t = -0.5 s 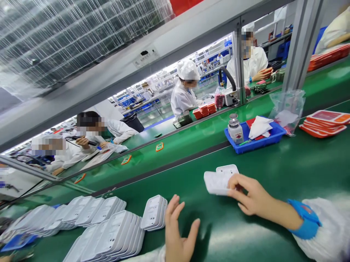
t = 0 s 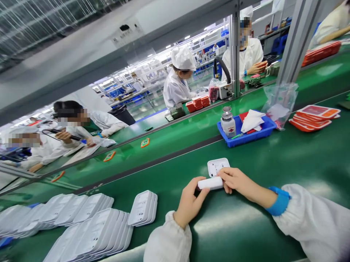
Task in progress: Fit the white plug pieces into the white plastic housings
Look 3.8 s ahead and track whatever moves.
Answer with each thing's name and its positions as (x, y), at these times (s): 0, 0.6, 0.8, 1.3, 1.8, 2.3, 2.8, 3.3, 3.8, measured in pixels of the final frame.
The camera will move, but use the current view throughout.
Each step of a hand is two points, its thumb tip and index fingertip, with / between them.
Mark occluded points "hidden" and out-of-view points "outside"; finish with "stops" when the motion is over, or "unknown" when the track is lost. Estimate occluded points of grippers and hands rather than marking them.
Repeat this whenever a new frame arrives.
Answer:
white plastic housing: (211, 183) (208, 187) (209, 188) (207, 188) (206, 184) (200, 185) (201, 186) (198, 189) (136, 213)
left hand: (207, 189)/(206, 182) (205, 191)/(206, 185) (207, 193)/(206, 188) (200, 186)/(204, 187) (204, 190)/(207, 184) (192, 178)/(198, 179) (193, 179)/(200, 182) (199, 190)/(199, 197) (144, 207)/(144, 211)
right hand: (215, 174)/(221, 183) (214, 182)/(216, 185) (213, 188)/(213, 188) (214, 195)/(213, 190) (212, 178)/(212, 184) (211, 193)/(212, 196) (210, 195)/(213, 197) (213, 198)/(214, 201) (214, 201)/(215, 201)

